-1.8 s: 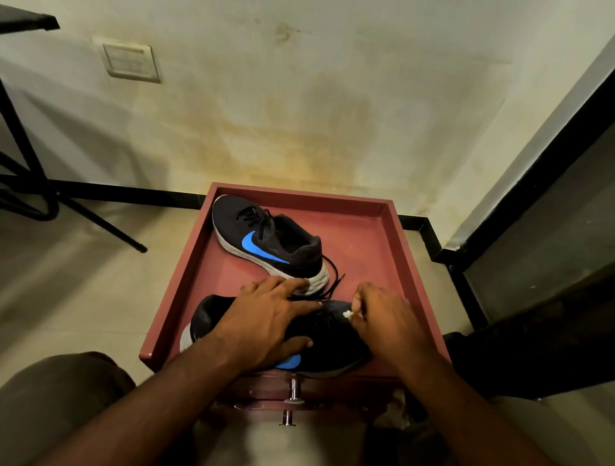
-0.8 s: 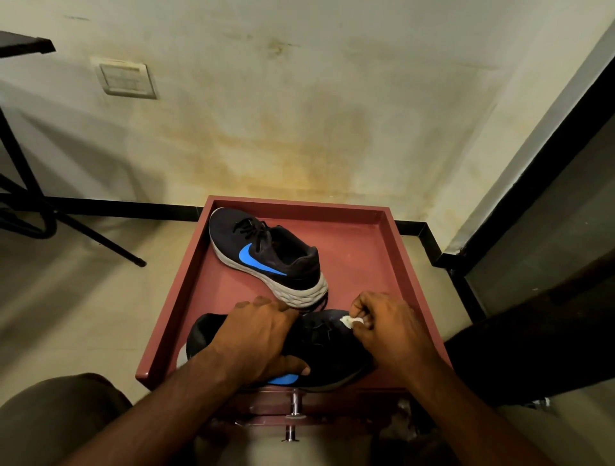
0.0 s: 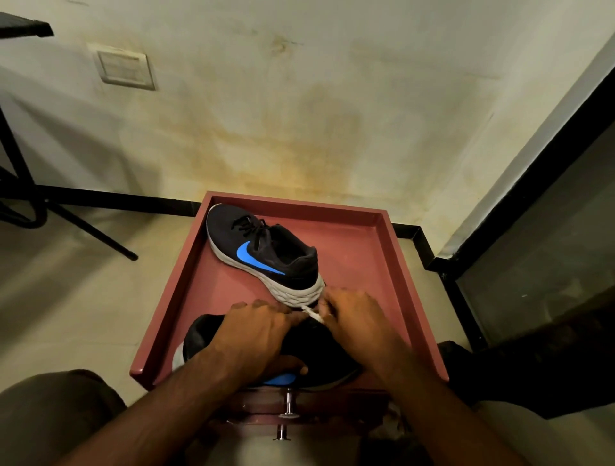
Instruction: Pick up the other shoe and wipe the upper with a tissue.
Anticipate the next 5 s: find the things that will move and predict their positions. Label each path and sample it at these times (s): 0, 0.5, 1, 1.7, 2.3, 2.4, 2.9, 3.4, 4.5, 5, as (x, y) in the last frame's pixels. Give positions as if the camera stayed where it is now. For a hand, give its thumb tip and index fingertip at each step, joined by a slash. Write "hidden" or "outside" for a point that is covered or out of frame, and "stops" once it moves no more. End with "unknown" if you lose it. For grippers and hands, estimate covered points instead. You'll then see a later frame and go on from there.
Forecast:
black sneaker with blue swoosh: (277, 350) (283, 350) (309, 333) (299, 336) (303, 320) (303, 318) (301, 316) (301, 315) (307, 309) (308, 310)
crumpled white tissue: (313, 314) (320, 315) (379, 273) (327, 308) (344, 286) (310, 288) (329, 290) (317, 304) (338, 312) (344, 292)
left hand: (308, 364)/(312, 306) (311, 363)/(299, 298) (280, 372)/(274, 320) (301, 368)/(271, 280) (307, 354)/(280, 279) (308, 357)/(283, 284) (306, 356)/(284, 293) (304, 348)/(291, 269) (308, 348)/(308, 299) (310, 347)/(309, 294)
right hand: (332, 314)/(326, 315) (341, 317)/(337, 318) (381, 280)/(383, 269) (341, 308)/(328, 309) (361, 302)/(355, 297) (329, 312)/(318, 304) (327, 319)/(320, 312) (331, 318)/(324, 309) (348, 308)/(337, 300) (353, 297)/(347, 283)

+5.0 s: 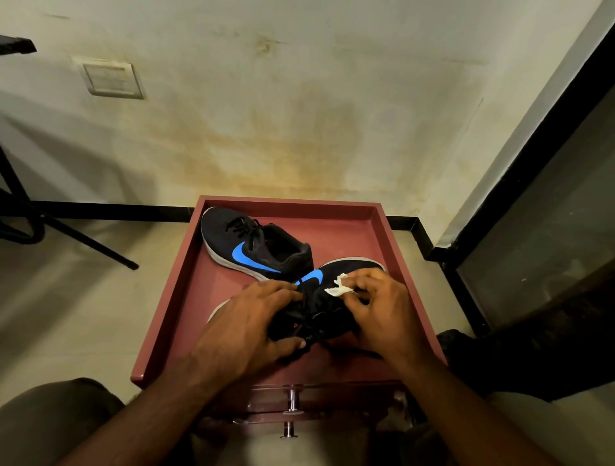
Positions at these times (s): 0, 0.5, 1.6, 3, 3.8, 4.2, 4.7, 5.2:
black sneaker with blue swoosh: (303, 306) (301, 306) (313, 304) (334, 279) (311, 285) (307, 274) stops
black sneaker with blue swoosh: (257, 248) (257, 248) (257, 248) (250, 288) (248, 274) stops
crumpled white tissue: (339, 286) (319, 303) (358, 285) (377, 304) (342, 283) (341, 314) (325, 323) (339, 311)
left hand: (306, 342)/(304, 290) (307, 346)/(304, 283) (297, 328)/(307, 277) (269, 273)/(233, 301) (323, 328)/(308, 318) (308, 310)/(305, 303) (303, 303)/(298, 298) (303, 307)/(303, 302)
right hand: (348, 291)/(341, 277) (332, 305)/(320, 299) (362, 292)/(357, 288) (342, 314)/(346, 305) (347, 293)/(346, 285) (334, 313)/(334, 303) (318, 321)/(336, 307) (333, 312)/(347, 301)

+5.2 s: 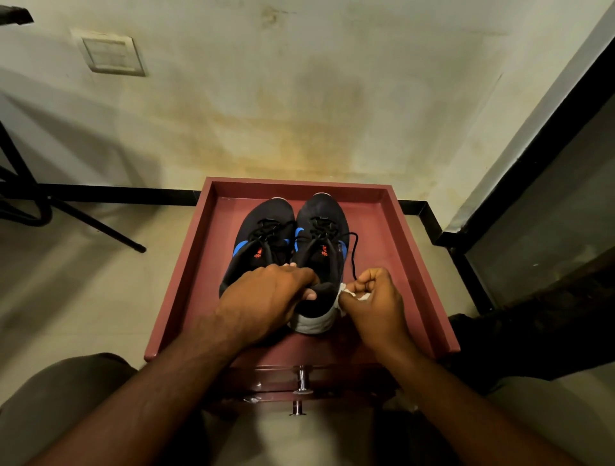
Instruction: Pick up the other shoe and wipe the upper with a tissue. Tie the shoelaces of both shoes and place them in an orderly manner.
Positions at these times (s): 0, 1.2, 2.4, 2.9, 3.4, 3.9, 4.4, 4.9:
black sneaker with blue swoosh: (320, 258) (316, 252) (327, 269) (322, 271) (319, 263) (317, 262) (316, 260) (312, 260)
black sneaker with blue swoosh: (259, 255) (259, 255) (259, 255) (259, 255) (259, 255) (259, 255) (259, 255) (252, 272)
crumpled white tissue: (350, 294) (342, 298) (351, 278) (353, 290) (343, 306) (338, 309) (392, 293) (396, 281)
left hand: (314, 289)/(314, 285) (300, 289)/(318, 278) (337, 321)/(311, 304) (314, 315)/(317, 300) (310, 299)/(319, 290) (309, 300)/(318, 291) (314, 278)/(313, 267) (262, 245)/(260, 231)
right hand: (344, 295)/(358, 285) (339, 298)/(354, 290) (344, 280)/(355, 276) (345, 292)/(356, 290) (338, 307)/(349, 301) (335, 310)/(344, 304) (397, 285)/(402, 289) (310, 310)/(309, 288)

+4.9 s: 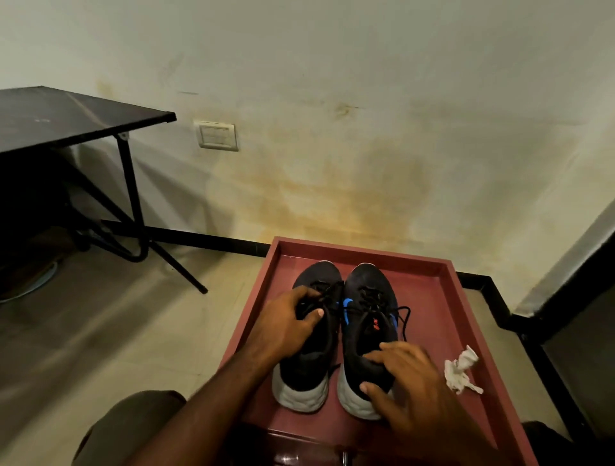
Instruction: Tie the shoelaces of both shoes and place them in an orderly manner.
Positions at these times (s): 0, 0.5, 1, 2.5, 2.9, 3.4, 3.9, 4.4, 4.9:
black sneaker with blue swoosh: (369, 331) (372, 335) (391, 329) (375, 335) stops
black sneaker with blue swoosh: (310, 334) (318, 349) (317, 350) (311, 352) (301, 357) (306, 356) stops
left hand: (322, 309)/(321, 295) (338, 318)/(329, 326) (335, 300)/(326, 311) (323, 312)/(305, 323) (325, 287)/(332, 279) (329, 320)/(333, 283) (327, 302)/(332, 289) (319, 289)/(317, 298) (326, 313)/(330, 309)
right hand: (364, 386)/(364, 361) (369, 381)/(381, 381) (390, 360)/(408, 373) (342, 333)/(341, 325) (311, 316)/(304, 318) (328, 302)/(335, 290) (328, 300)/(347, 290) (327, 307)/(327, 303) (337, 310)/(344, 300)

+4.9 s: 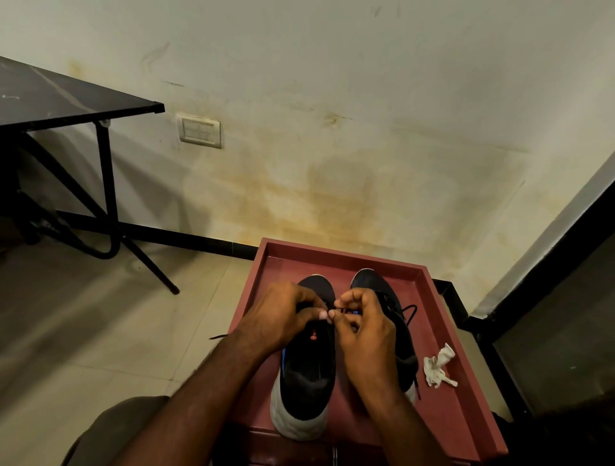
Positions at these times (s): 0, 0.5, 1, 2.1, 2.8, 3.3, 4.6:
left hand: (324, 313)/(327, 309) (318, 299)/(319, 316) (309, 287)/(306, 309) (303, 296)/(284, 315) (319, 293)/(321, 281) (329, 314)/(330, 303) (279, 295)/(269, 287)
right hand: (335, 310)/(343, 301) (321, 325)/(326, 311) (415, 300)/(413, 311) (354, 314)/(364, 338) (337, 299)/(336, 284) (329, 312)/(343, 289) (360, 329)/(364, 340)

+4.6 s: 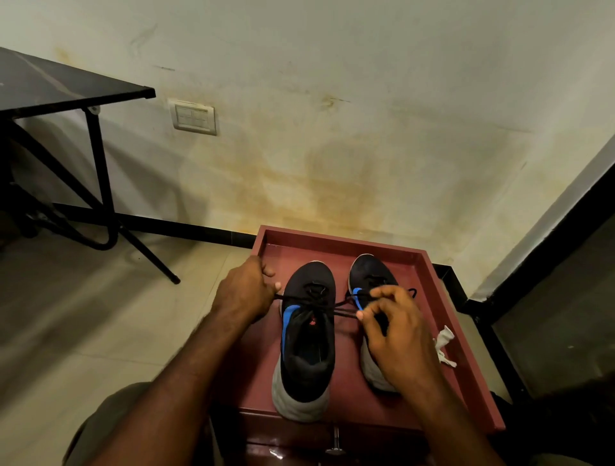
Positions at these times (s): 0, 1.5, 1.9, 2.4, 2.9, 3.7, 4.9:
black sneaker with blue swoosh: (379, 317) (379, 317) (386, 317) (402, 331) (399, 335) (416, 357) (397, 337)
black sneaker with blue swoosh: (307, 337) (306, 321) (308, 323) (317, 312) stops
left hand: (279, 282)/(268, 274) (292, 278)/(269, 268) (335, 285)/(329, 283) (372, 320)/(366, 321) (391, 291)/(373, 302) (474, 286)/(500, 275) (377, 318)/(373, 323)
right hand: (360, 313)/(365, 324) (298, 352)/(291, 327) (382, 341)/(407, 352) (417, 305)/(426, 336) (410, 294)/(405, 294) (398, 319)/(394, 308) (389, 320)/(399, 309)

